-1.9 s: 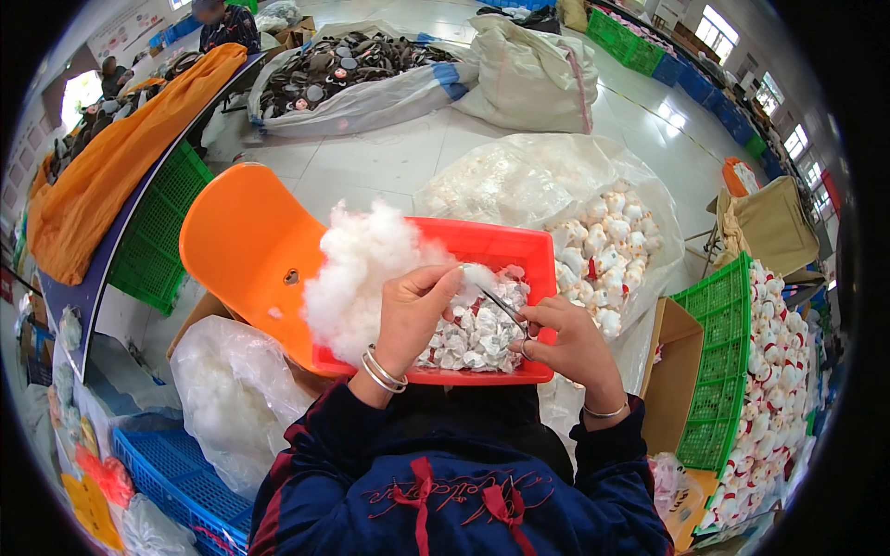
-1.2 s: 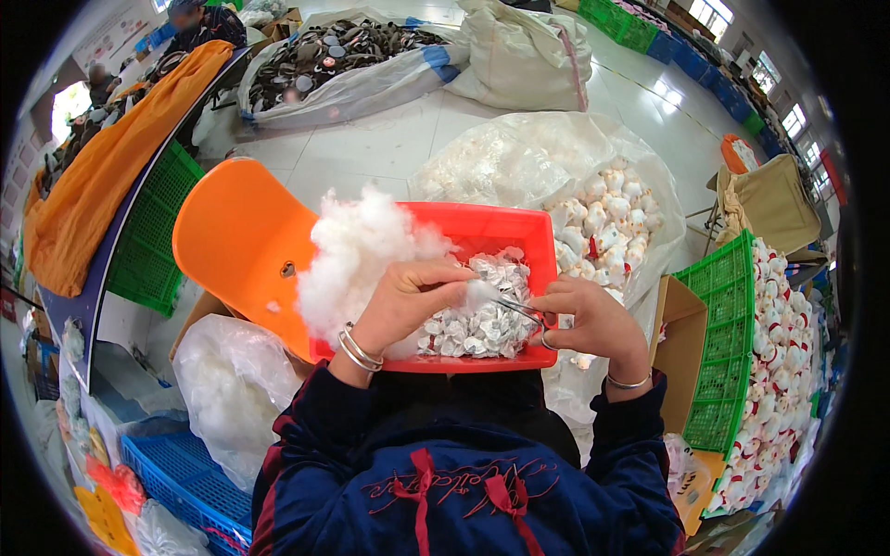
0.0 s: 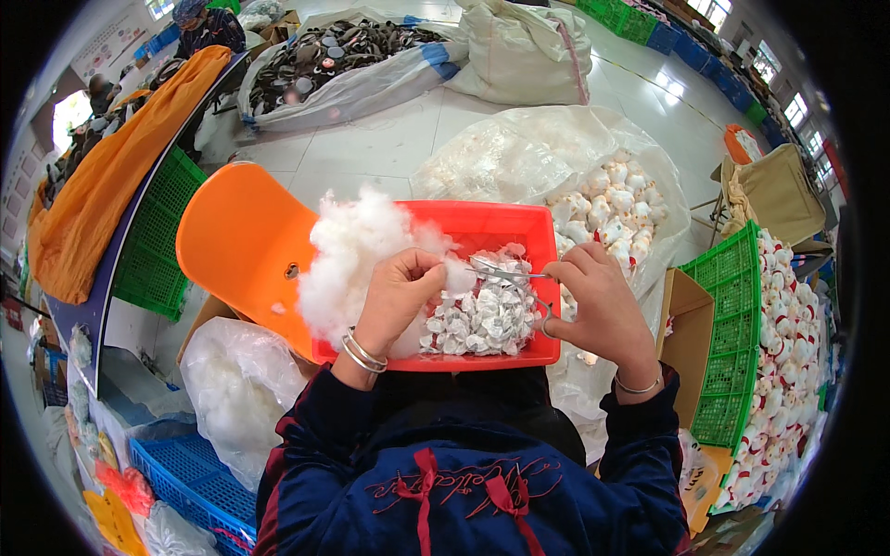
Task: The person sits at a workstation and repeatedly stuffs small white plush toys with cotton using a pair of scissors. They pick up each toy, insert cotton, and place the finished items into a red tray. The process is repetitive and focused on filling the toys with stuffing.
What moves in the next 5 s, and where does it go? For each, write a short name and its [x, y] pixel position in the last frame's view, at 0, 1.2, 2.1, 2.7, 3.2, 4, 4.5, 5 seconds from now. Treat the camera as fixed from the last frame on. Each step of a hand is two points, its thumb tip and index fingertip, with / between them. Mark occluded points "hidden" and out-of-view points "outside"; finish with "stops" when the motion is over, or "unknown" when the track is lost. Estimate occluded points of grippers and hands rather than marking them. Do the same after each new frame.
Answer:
metal scissors: [512, 279] [502, 291] [492, 286] [487, 293] [486, 288] [499, 302] [491, 293] [497, 295]
small white plush piece: [442, 271] [447, 278] [440, 278] [419, 259] [416, 255] [452, 290] [441, 283] [443, 278]
tuft of white cotton: hidden hidden hidden hidden [446, 267] [466, 298] [450, 286] [451, 285]
left hand: [447, 271]/[450, 270] [442, 269]/[445, 270] [433, 271]/[440, 274] [408, 253]/[419, 255] [400, 252]/[410, 248] [447, 285]/[454, 281] [439, 279]/[446, 277] [438, 281]/[443, 280]
right hand: [544, 321]/[542, 282] [536, 321]/[535, 288] [534, 313]/[529, 275] [519, 336]/[517, 289] [516, 326]/[514, 297] [528, 324]/[522, 297] [530, 330]/[524, 293] [537, 321]/[528, 285]

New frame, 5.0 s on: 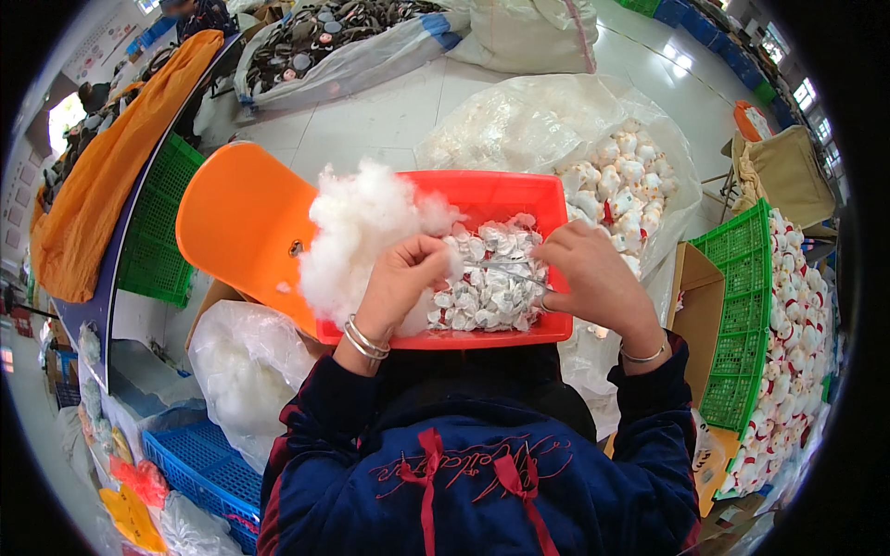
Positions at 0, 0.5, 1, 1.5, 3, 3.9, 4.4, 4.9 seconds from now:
metal scissors: [506, 268] [493, 267] [483, 264] [483, 268] [441, 258] [441, 236] [450, 237] [451, 252]
small white plush piece: [449, 252] [444, 256] [436, 258] [436, 263] [408, 214] [394, 197] [391, 222] [405, 235]
left hand: [444, 254]/[449, 253] [436, 259]/[443, 253] [423, 249]/[431, 249] [425, 253]/[431, 252] [410, 226]/[410, 205] [392, 217]/[396, 202] [384, 227]/[388, 213] [395, 238]/[402, 228]
right hand: [548, 295]/[538, 258] [528, 295]/[521, 272] [517, 298]/[511, 253] [524, 297]/[514, 259] [445, 303]/[460, 277] [455, 281]/[459, 250] [485, 290]/[488, 244] [491, 289]/[485, 256]

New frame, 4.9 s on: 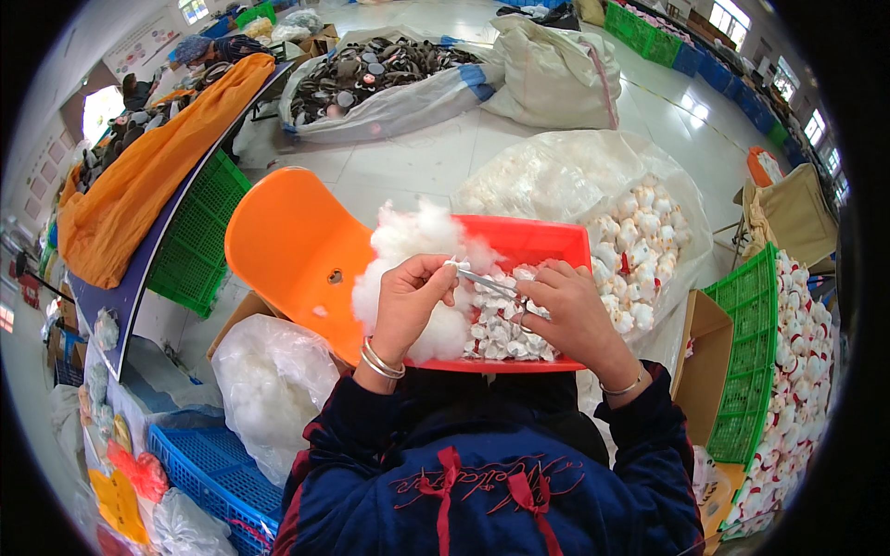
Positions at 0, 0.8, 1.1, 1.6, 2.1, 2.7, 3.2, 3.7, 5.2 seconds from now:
metal scissors: [494, 286] [499, 300] [500, 289] [501, 298] [502, 301] [533, 296] [545, 271] [515, 302] [512, 307]
left hand: [447, 270]/[454, 262] [458, 284]/[464, 281] [451, 283]/[458, 274] [455, 284]/[460, 270] [452, 278]/[459, 276] [472, 277]/[475, 275] [503, 294]/[501, 287] [472, 276]/[471, 277] [479, 280]/[479, 282]
right hand: [526, 321]/[523, 291] [529, 331]/[527, 306] [531, 329]/[532, 293] [530, 333]/[528, 307] [537, 334]/[536, 300] [554, 326]/[557, 300] [549, 314]/[555, 291] [538, 333]/[539, 307] [531, 349]/[528, 322]

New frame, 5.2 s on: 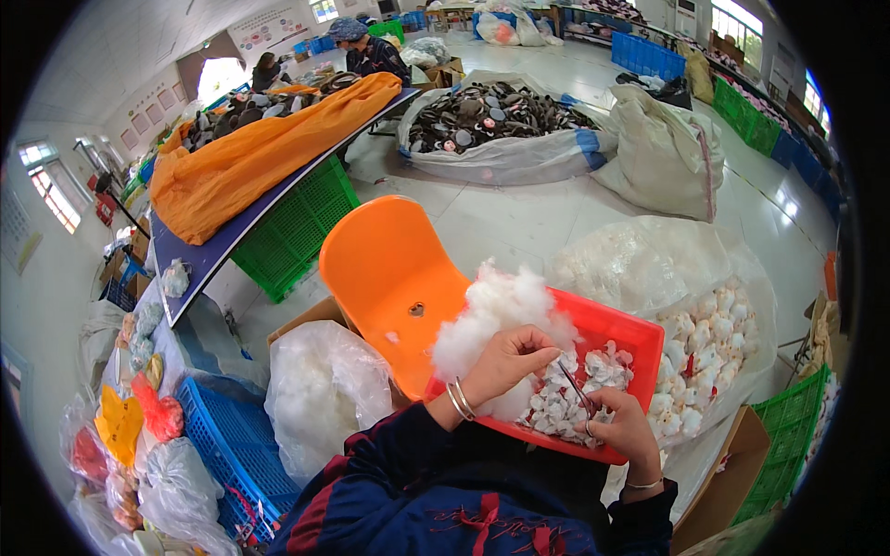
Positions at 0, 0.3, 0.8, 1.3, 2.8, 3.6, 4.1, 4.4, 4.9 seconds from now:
metal scissors: [574, 386] [576, 386] [577, 376] [575, 400] [583, 395] [578, 394] [559, 395] [556, 388] [568, 381]
small white plush piece: [555, 356] [562, 352] [559, 347] [552, 370] [553, 362] [521, 351] [524, 364] [527, 356] [525, 343]
left hand: [553, 355]/[553, 356] [557, 357]/[556, 355] [557, 354]/[554, 337] [557, 382]/[555, 386] [540, 366]/[546, 368] [513, 352]/[524, 347] [516, 356]/[532, 350] [524, 352]/[540, 346] [514, 336]/[529, 331]

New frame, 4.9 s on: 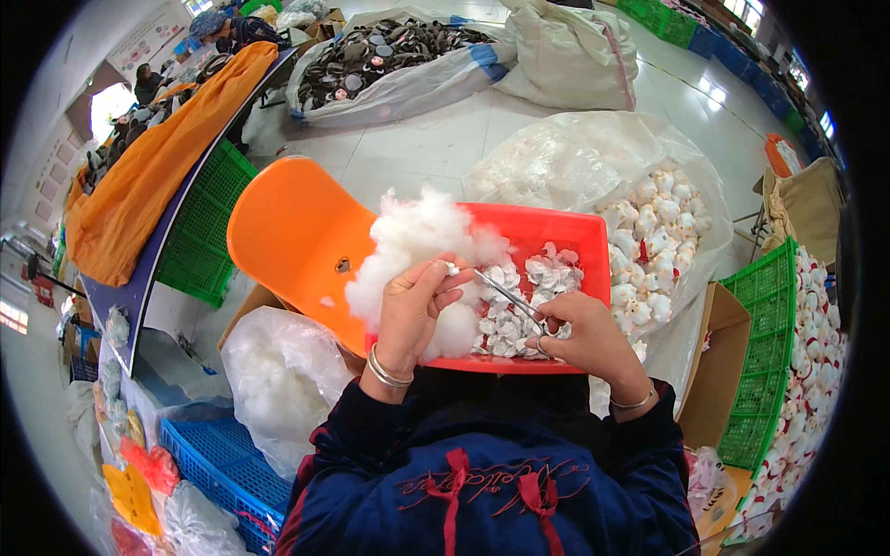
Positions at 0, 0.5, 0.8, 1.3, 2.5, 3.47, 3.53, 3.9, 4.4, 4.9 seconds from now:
small white plush piece: [451, 270] [457, 269] [463, 278] [458, 274] [459, 273] [458, 269] [462, 273] [458, 271] [462, 273] [468, 279]
left hand: [436, 265]/[451, 256] [439, 263]/[457, 256] [446, 266]/[467, 262] [439, 265]/[458, 262] [444, 266]/[459, 260] [441, 263]/[458, 257] [444, 264]/[462, 259] [440, 264]/[457, 257] [442, 266]/[460, 260] [456, 272]/[475, 268]

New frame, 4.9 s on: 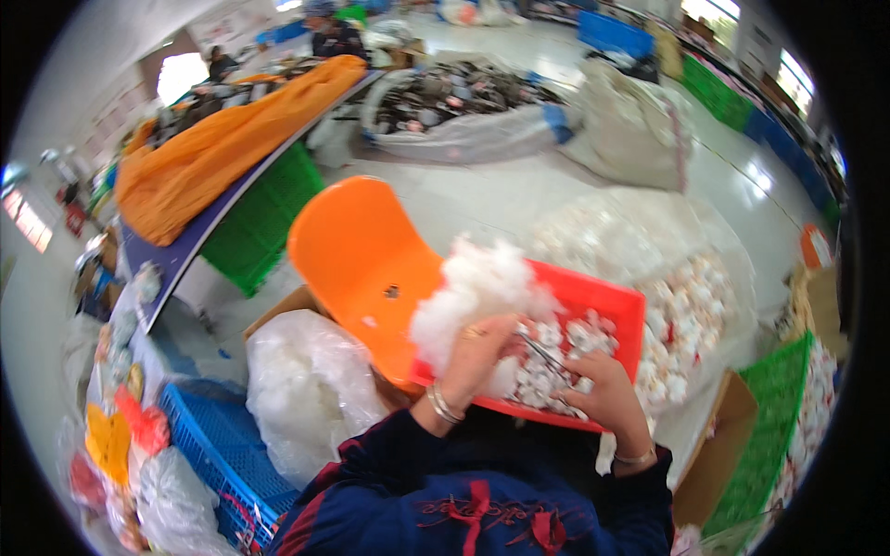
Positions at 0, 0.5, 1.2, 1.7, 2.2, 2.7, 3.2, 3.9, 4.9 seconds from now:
metal scissors: [547, 359] [547, 351] [545, 355] [548, 355] [556, 381] [556, 392] [559, 394] [561, 395] [582, 388]
small white plush piece: [519, 328] [526, 324] [521, 329] [524, 327] [525, 358] [520, 369] [521, 370] [519, 370] [542, 355]
left hand: [510, 320]/[527, 320] [520, 321]/[531, 319] [514, 325]/[518, 324] [521, 335]/[522, 323] [532, 367]/[540, 365] [518, 376]/[515, 377] [523, 380]/[525, 382] [519, 379]/[520, 373] [535, 373]/[558, 353]
right hand: [557, 395]/[563, 370] [551, 397]/[562, 375] [550, 402]/[560, 376] [546, 406]/[556, 377] [562, 417]/[563, 391] [571, 429]/[576, 405] [571, 431]/[576, 407] [573, 433]/[579, 417] [591, 423]/[590, 418]

